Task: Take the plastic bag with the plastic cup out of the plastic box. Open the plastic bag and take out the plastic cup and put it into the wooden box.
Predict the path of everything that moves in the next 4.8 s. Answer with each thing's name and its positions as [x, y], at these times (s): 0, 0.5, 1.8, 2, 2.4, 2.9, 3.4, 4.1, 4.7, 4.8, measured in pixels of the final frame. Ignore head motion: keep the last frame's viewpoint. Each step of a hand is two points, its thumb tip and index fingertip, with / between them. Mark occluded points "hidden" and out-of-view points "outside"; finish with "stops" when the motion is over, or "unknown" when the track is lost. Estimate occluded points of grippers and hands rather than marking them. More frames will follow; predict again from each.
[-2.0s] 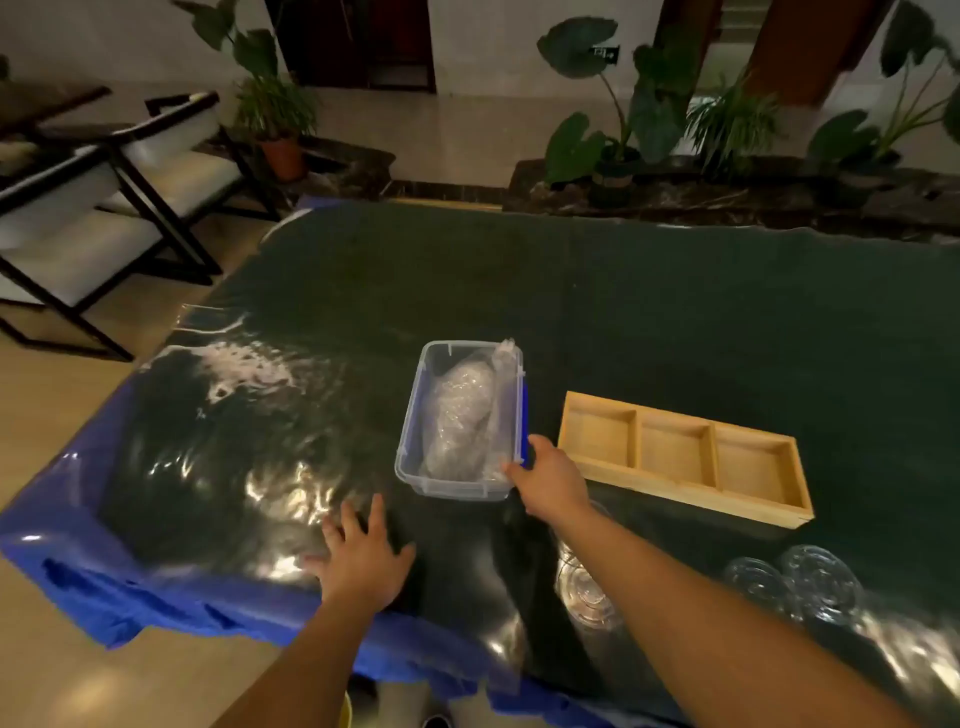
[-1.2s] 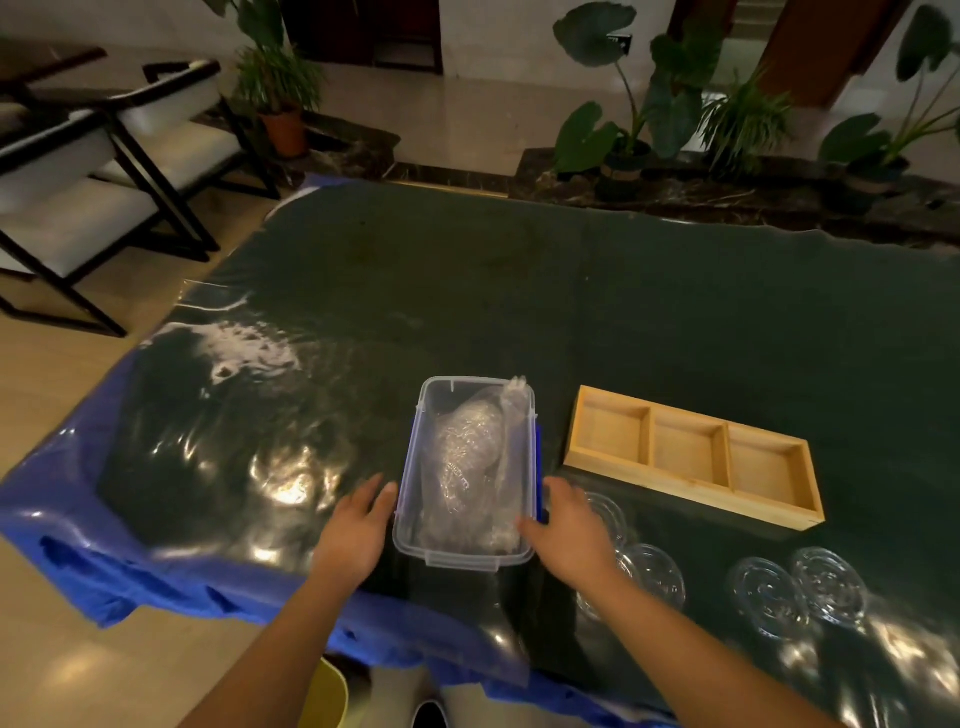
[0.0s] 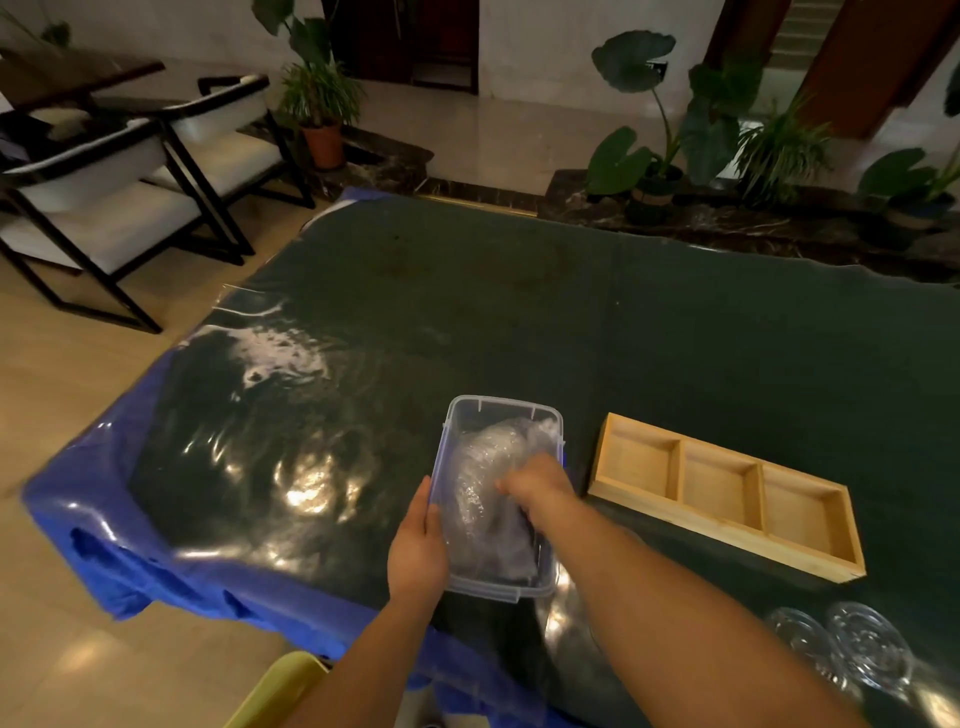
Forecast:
clear plastic bag: [497, 489] [517, 495] [566, 580] [583, 571] [561, 562] [548, 537] [589, 455] [603, 482] [591, 465] [581, 449]
left hand: [430, 501]/[428, 475] [481, 555]/[466, 457] [555, 482]/[595, 478] [568, 484]/[591, 491] [534, 477]/[544, 493] [500, 474]/[518, 487] [474, 428]/[440, 389] [558, 473]/[573, 488] [483, 429]/[511, 456] [480, 415]/[520, 441]
right hand: [494, 484]/[508, 478] [540, 460]/[542, 462] [535, 506]/[593, 358] [600, 346]/[607, 350] [571, 502]/[628, 360] [649, 507]/[719, 360] [663, 425]/[667, 433] [696, 403]/[704, 418] [711, 340]/[723, 320] [714, 352]/[743, 288]

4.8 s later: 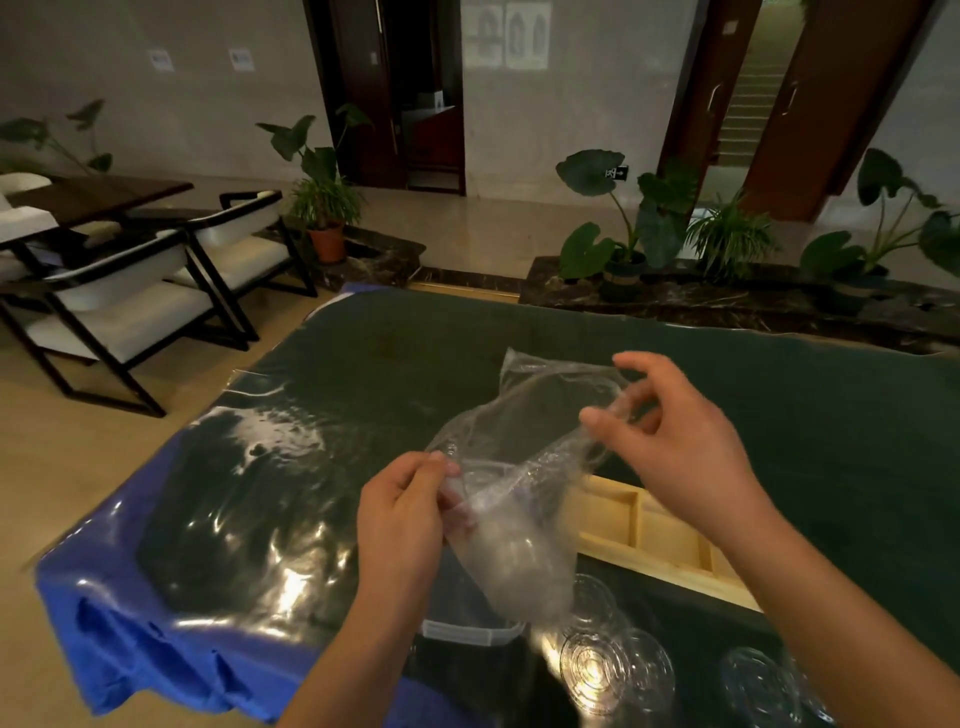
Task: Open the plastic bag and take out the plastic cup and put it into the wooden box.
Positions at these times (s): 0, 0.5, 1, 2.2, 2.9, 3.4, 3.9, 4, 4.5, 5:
clear plastic bag: [514, 483] [495, 531] [515, 444] [634, 529] [645, 577] [663, 600] [670, 614] [673, 612] [658, 601] [585, 558]
stack of clear plastic cup lids: hidden hidden hidden hidden hidden hidden hidden hidden [531, 524] [561, 497]
left hand: [438, 460]/[465, 477] [405, 468]/[422, 480] [445, 573]/[475, 606] [495, 467]/[511, 475] [483, 489]/[533, 505] [498, 482]/[532, 499] [510, 488]/[537, 501] [512, 488]/[536, 498] [481, 492]/[515, 507] [427, 498]/[465, 507]
right hand: [587, 404]/[611, 360] [564, 534]/[584, 532] [541, 438]/[565, 448] [676, 520]/[648, 476] [517, 536]/[519, 505] [537, 526]/[524, 483] [528, 538]/[516, 483] [521, 553]/[513, 476] [540, 504]/[539, 493] [574, 476]/[564, 482]

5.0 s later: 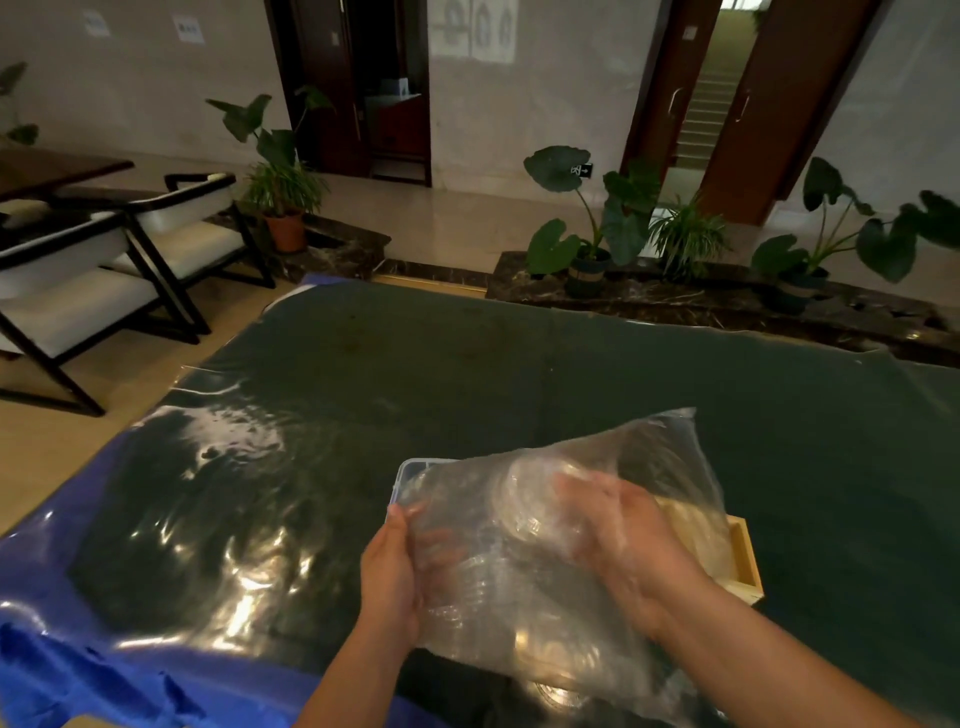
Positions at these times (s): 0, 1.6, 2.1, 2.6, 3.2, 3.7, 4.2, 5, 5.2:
clear plastic bag: [558, 558] hidden hidden [496, 503] [595, 531] [588, 522] [594, 519] [589, 527] [592, 538]
stack of clear plastic cup lids: [537, 500] hidden hidden [575, 504] stops

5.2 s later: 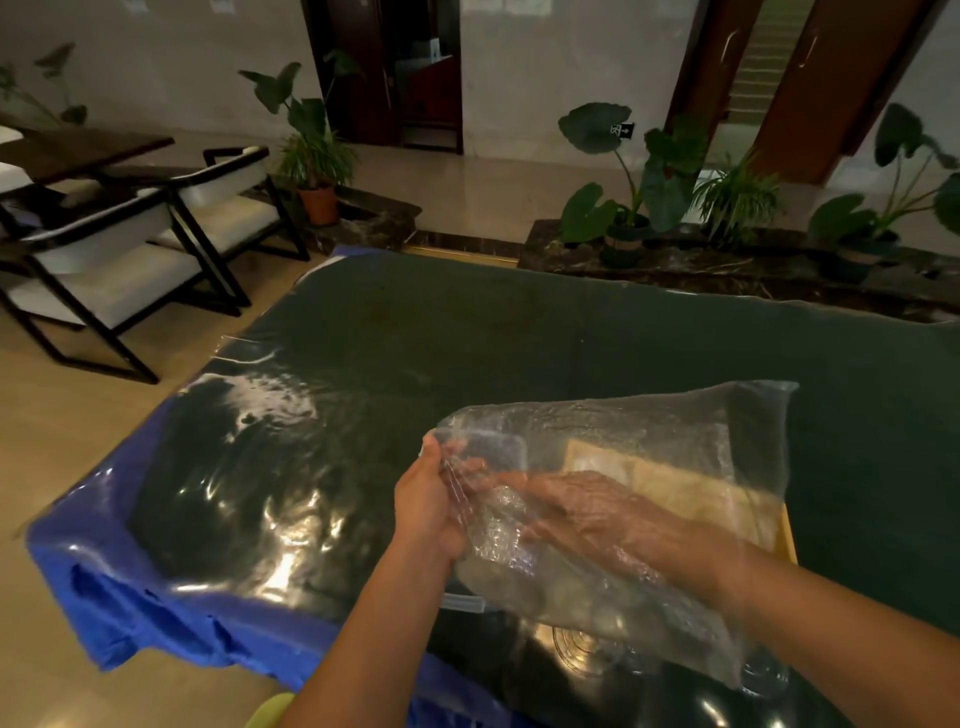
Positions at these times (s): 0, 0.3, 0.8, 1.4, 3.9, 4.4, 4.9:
clear plastic bag: [615, 510] [609, 505] [610, 533] [599, 552] hidden hidden [481, 472]
stack of clear plastic cup lids: hidden hidden [504, 484] [502, 496] hidden hidden [668, 499]
right hand: [512, 504]/[489, 502] [545, 498]/[517, 472] [527, 465]/[527, 436] [516, 489]/[517, 465] unknown

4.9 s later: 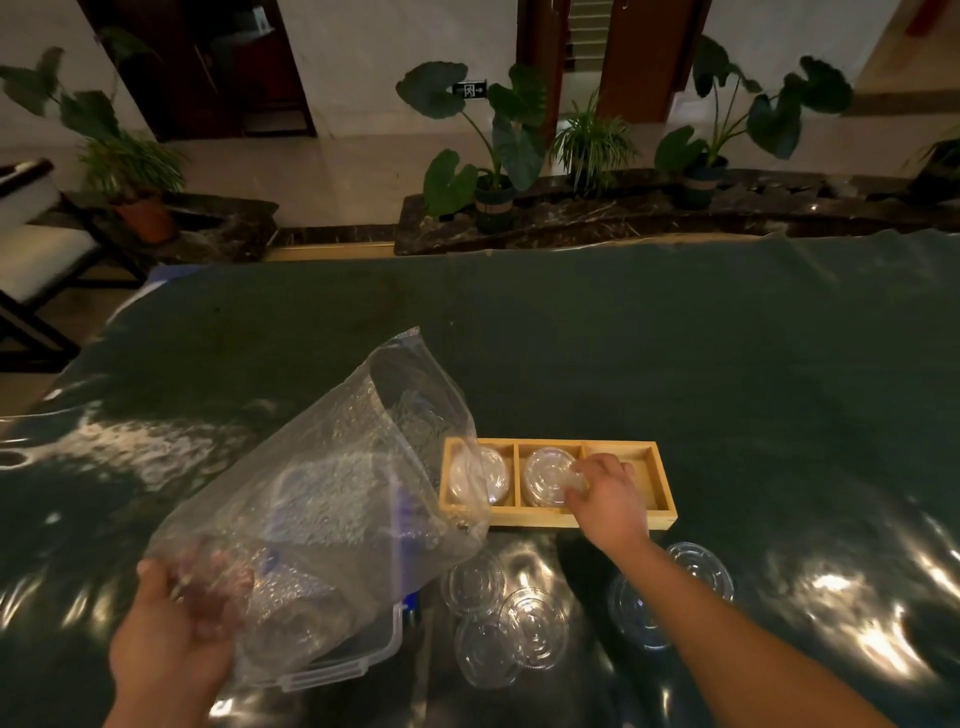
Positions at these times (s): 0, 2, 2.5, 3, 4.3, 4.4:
clear plastic bag: [330, 518] [421, 539] [399, 538] [379, 537] [325, 513] [298, 511]
stack of clear plastic cup lids: hidden [553, 465] [654, 454] [619, 473] [624, 479] [625, 479]
left hand: [181, 556]/[208, 539] [235, 526]/[283, 534] unknown
right hand: [568, 486]/[571, 464] [558, 472]/[565, 441] [656, 457]/[671, 445] [626, 470]/[639, 447] [584, 467]/[583, 447] [555, 464]/[554, 443]

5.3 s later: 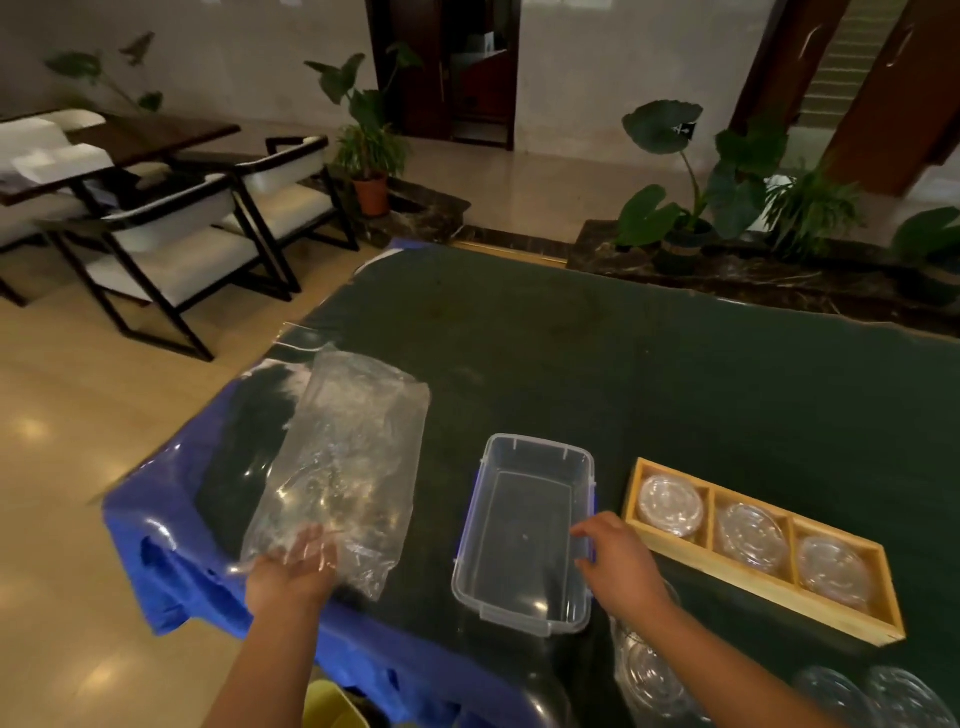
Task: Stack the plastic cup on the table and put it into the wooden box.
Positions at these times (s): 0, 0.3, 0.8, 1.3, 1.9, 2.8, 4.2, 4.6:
clear plastic bag: [342, 468] [363, 477] [377, 449] stops
clear round plastic cup lid: [655, 675] [655, 675] [655, 675] [655, 675] [655, 675] [622, 683] [651, 690] [650, 689]
clear round plastic cup lid: [704, 674] [704, 674] [704, 674] [704, 674] [704, 674] [707, 677] [909, 703] [907, 711]
clear round plastic cup lid: [835, 701] [835, 701] [835, 701] [835, 701] [835, 701] [835, 701] [910, 705] [909, 713]
left hand: [281, 550]/[299, 531] [313, 541]/[321, 538] [332, 527]/[293, 536] [496, 574]/[493, 535] [701, 690]/[644, 630] [630, 685]/[629, 655] [663, 700]/[655, 668] [659, 697]/[649, 664]
right hand: [577, 558]/[567, 529] [581, 562]/[569, 534] [583, 563]/[570, 542] [627, 591]/[621, 563] outside [704, 686]/[708, 615] [920, 697]/[936, 686] [908, 701]/[937, 690]

